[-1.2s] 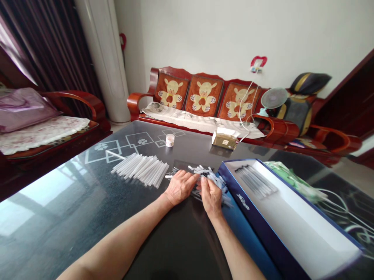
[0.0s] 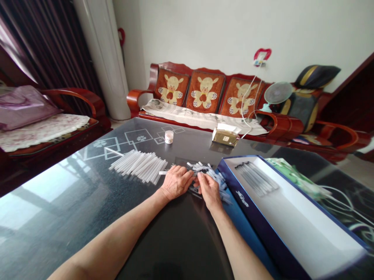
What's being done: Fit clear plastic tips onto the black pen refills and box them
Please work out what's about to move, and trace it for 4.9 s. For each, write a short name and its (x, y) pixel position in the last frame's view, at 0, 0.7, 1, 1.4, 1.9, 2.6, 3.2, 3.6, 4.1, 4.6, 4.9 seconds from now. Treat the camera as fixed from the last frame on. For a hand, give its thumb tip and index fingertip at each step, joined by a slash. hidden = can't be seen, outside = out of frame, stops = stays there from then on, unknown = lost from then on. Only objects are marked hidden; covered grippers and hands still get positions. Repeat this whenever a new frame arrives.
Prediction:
translucent pen barrel: (176, 173) (176, 173) (176, 173) (176, 174) (176, 173) (174, 173) (176, 174) (171, 172) (165, 168) (168, 168) (184, 169)
left hand: (194, 178)/(191, 175) (193, 177)/(191, 175) (193, 177)/(191, 175) (193, 178)/(191, 175) (193, 177)/(190, 176) (193, 177)/(190, 174) (194, 179)/(195, 173) (193, 177)/(190, 176) (183, 167)/(184, 162) (183, 168)/(187, 162) (191, 175)/(198, 172)
right hand: (199, 173)/(196, 175) (197, 175)/(196, 171) (197, 174)/(194, 175) (197, 174)/(195, 177) (197, 174)/(194, 175) (213, 174)/(211, 167) (200, 176)/(199, 176) (201, 177)/(200, 169) (204, 175)/(201, 173) (193, 177)/(190, 174) (201, 176)/(197, 170)

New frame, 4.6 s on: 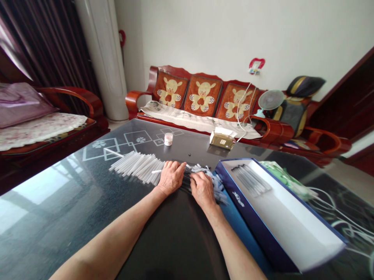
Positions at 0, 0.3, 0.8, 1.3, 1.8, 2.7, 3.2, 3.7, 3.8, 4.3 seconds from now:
translucent pen barrel: (168, 170) (184, 171) (197, 170) (186, 178) (184, 180) (159, 172) (166, 177) (168, 187) (168, 187) (159, 174)
left hand: (183, 170)/(187, 164) (191, 177)/(197, 174) (191, 167)/(189, 166) (194, 178)/(191, 178) (194, 178)/(189, 181) (167, 166)/(165, 170) (166, 170)/(165, 168) (173, 179)/(171, 178) (172, 179)/(171, 177) (157, 165)/(158, 162)
right hand: (193, 178)/(189, 175) (200, 177)/(197, 172) (212, 172)/(209, 171) (203, 173)/(202, 172) (205, 170)/(203, 170) (201, 177)/(198, 172) stops

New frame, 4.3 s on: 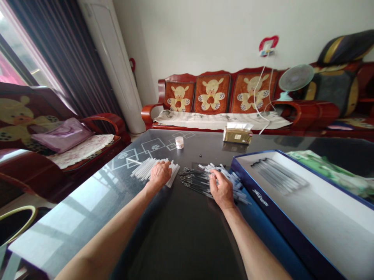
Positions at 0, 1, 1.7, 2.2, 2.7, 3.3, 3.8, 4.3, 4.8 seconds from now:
left hand: (170, 168)/(170, 165) (174, 174)/(176, 171) (174, 172)/(175, 170) (182, 170)/(184, 167) (186, 170)/(189, 167) (187, 170)/(190, 167) (187, 170)/(190, 168) (186, 170)/(190, 168) (193, 173)/(195, 169)
right hand: (212, 176)/(209, 171) (212, 175)/(209, 170) (213, 175)/(209, 171) (212, 175)/(210, 169) (211, 175)/(208, 170) (241, 164)/(236, 162) (249, 177)/(249, 178) unknown

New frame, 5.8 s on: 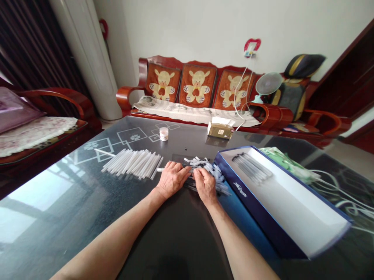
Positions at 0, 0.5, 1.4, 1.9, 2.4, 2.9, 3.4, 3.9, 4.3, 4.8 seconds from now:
translucent pen barrel: (174, 170) (173, 171) (173, 171) (172, 171) (171, 170) (172, 171) (170, 170) (164, 167) (170, 164) (181, 162)
clear plastic pen cap: hidden hidden (194, 172) (194, 170) (204, 168) hidden hidden hidden hidden hidden
left hand: (190, 174)/(189, 169) (189, 173)/(188, 169) (189, 173)/(187, 170) (188, 173)/(187, 170) (187, 172)/(186, 170) (188, 173)/(187, 170) (188, 173)/(188, 169) (184, 169)/(183, 165) (180, 168)/(187, 164) (182, 160)/(179, 160)
right hand: (195, 171)/(192, 173) (195, 171)/(193, 172) (195, 172)/(193, 171) (193, 172)/(193, 166) (202, 170)/(200, 166) (197, 173)/(193, 168) (197, 173)/(195, 172) (197, 172)/(194, 170) (192, 174)/(191, 169) (203, 169)/(203, 161)

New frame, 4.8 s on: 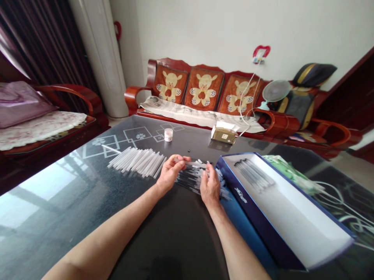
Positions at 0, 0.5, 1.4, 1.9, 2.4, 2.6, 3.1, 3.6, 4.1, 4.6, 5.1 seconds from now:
translucent pen barrel: (184, 163) (190, 172) (184, 176) (186, 181) (185, 184) (185, 183) (185, 184) (185, 179) (182, 178) stops
left hand: (186, 161)/(182, 161) (191, 173)/(189, 172) (194, 174)/(192, 179) (195, 176)/(195, 181) (198, 174)/(195, 183) (199, 174)/(196, 182) (199, 173)/(196, 182) (196, 173)/(194, 180) (194, 175)/(190, 178) (193, 174)/(190, 178) (193, 176)/(196, 171)
right hand: (205, 172)/(206, 164) (207, 169)/(206, 166) (200, 169)/(197, 167) (199, 168)/(199, 168) (200, 169)/(199, 168) (201, 169)/(199, 166) (199, 169)/(197, 170) (203, 167)/(199, 166) (200, 168)/(199, 171) (216, 168)/(215, 164) (197, 172)/(195, 171)

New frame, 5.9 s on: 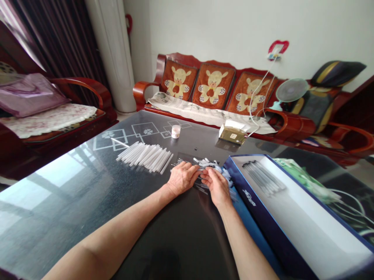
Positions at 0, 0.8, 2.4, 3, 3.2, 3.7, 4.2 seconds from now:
translucent pen barrel: (184, 172) (169, 164) hidden hidden hidden hidden hidden
translucent capped pen: hidden hidden hidden hidden (256, 153) (200, 179) (199, 170)
left hand: (200, 172)/(198, 168) (185, 161)/(185, 160) (188, 164)/(189, 162) (188, 164)/(190, 163) (188, 164)/(190, 163) (191, 168)/(193, 165) (198, 176)/(199, 170)
right hand: (209, 169)/(206, 168) (199, 179)/(198, 175) unknown

